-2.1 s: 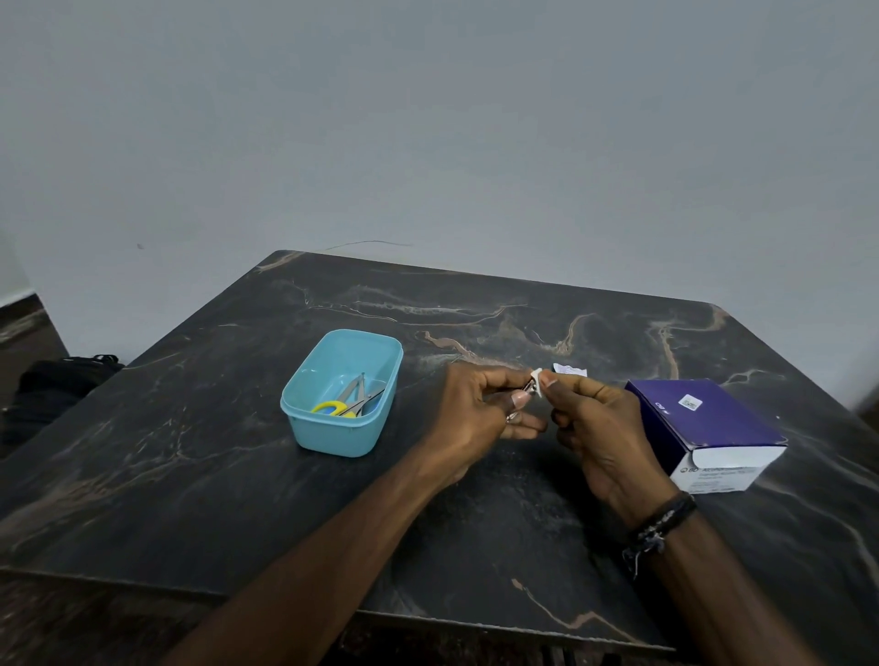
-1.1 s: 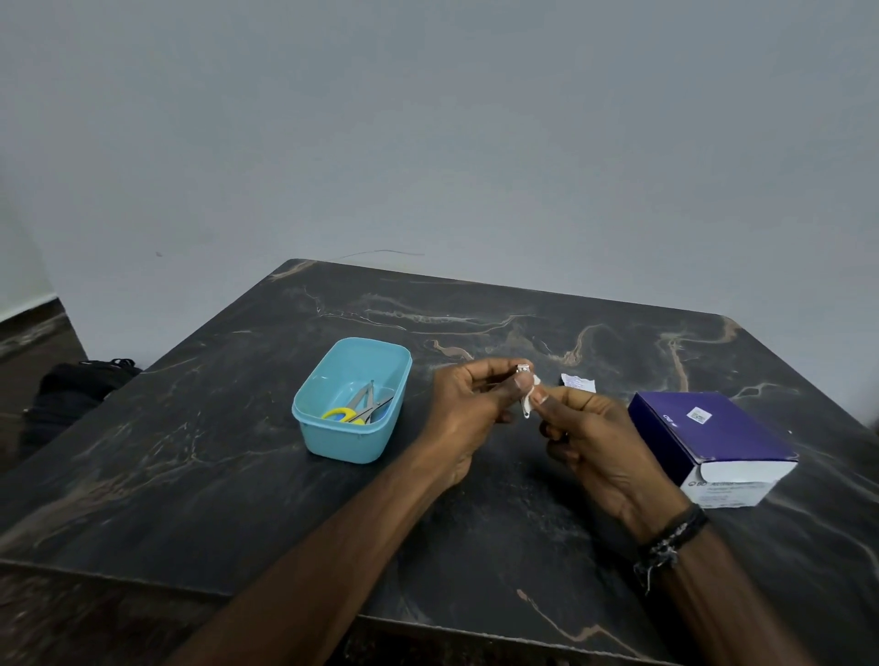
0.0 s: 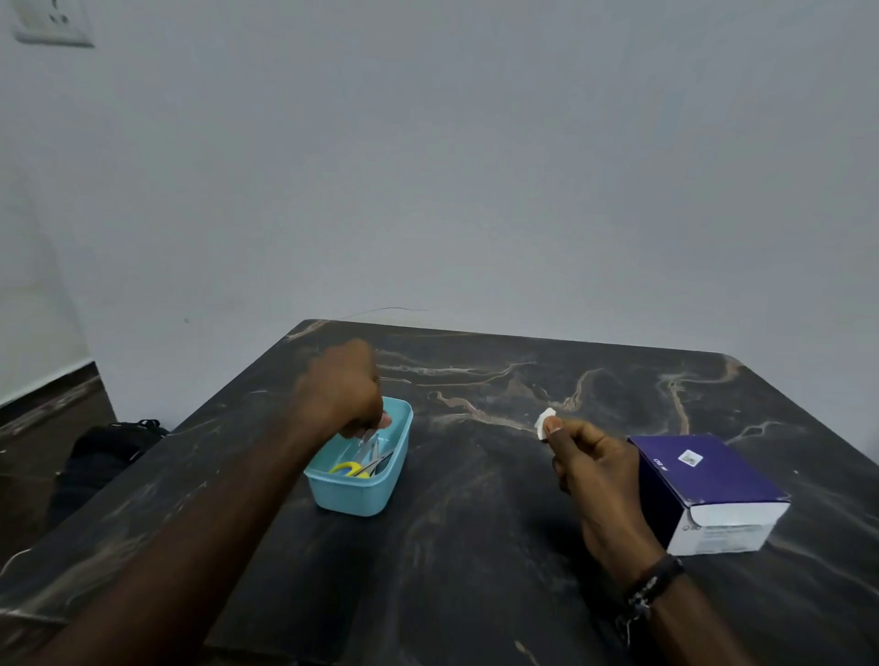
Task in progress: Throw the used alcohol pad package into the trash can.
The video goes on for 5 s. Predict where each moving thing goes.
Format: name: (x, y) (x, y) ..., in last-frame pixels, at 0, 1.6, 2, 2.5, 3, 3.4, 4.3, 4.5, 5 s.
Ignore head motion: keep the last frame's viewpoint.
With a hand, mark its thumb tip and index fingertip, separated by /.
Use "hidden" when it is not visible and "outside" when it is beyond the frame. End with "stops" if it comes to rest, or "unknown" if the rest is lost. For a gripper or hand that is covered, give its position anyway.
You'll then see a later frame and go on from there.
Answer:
metal nail clipper: (371, 434) (381, 455) stops
white alcohol pad: (545, 422) (552, 418) (546, 431) (528, 445) hidden hidden hidden hidden hidden
printed alcohol pad package: hidden hidden (511, 417) (532, 438) (528, 440) (528, 450) (519, 451) (526, 447) (518, 445)
left hand: (387, 420)/(371, 418) (558, 415)/(562, 415) (502, 424)/(502, 408) (522, 436)/(533, 436) (521, 443)/(522, 432) (511, 444)/(526, 442) (518, 448)/(512, 415) (528, 448)/(514, 422) (513, 446)/(509, 434)
right hand: (548, 418)/(538, 426) (562, 414)/(560, 408) (543, 435)/(546, 421) (534, 441)/(536, 435) (533, 441)/(544, 420) (542, 445)/(534, 440) (525, 452)/(514, 444) (532, 448)/(530, 443) (525, 449)/(523, 428)

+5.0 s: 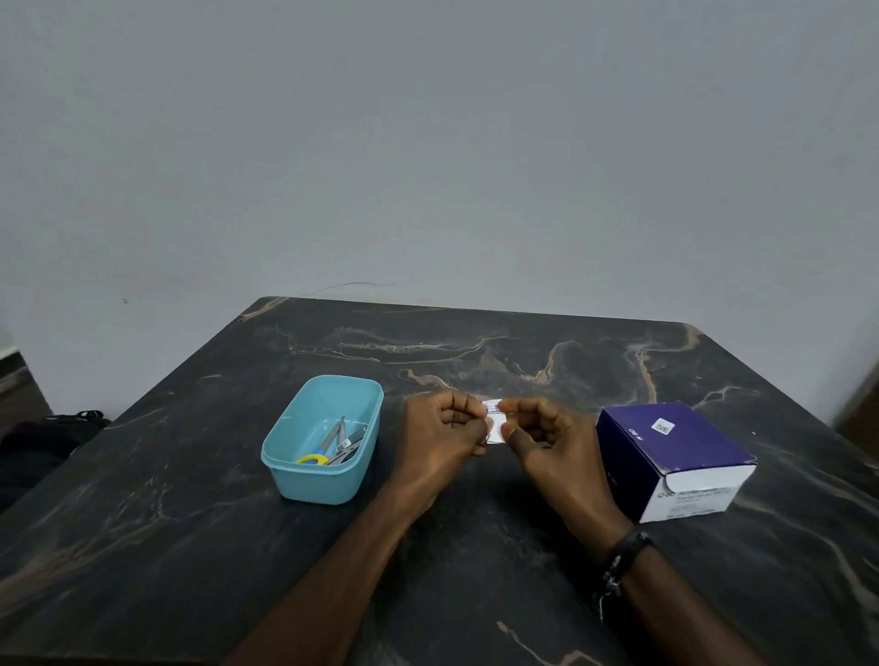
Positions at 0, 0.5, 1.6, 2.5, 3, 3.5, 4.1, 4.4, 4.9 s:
printed alcohol pad package: (494, 422) (503, 419) (506, 420) (526, 365) (830, 420) outside outside outside outside
left hand: (490, 423)/(486, 412) (500, 425)/(496, 409) (498, 426)/(496, 412) (509, 362)/(512, 359) (800, 421)/(809, 419) outside outside outside outside
right hand: (502, 426)/(500, 404) (505, 421)/(503, 400) (514, 421)/(510, 419) (539, 362)/(538, 356) (866, 426)/(852, 415) outside outside outside outside

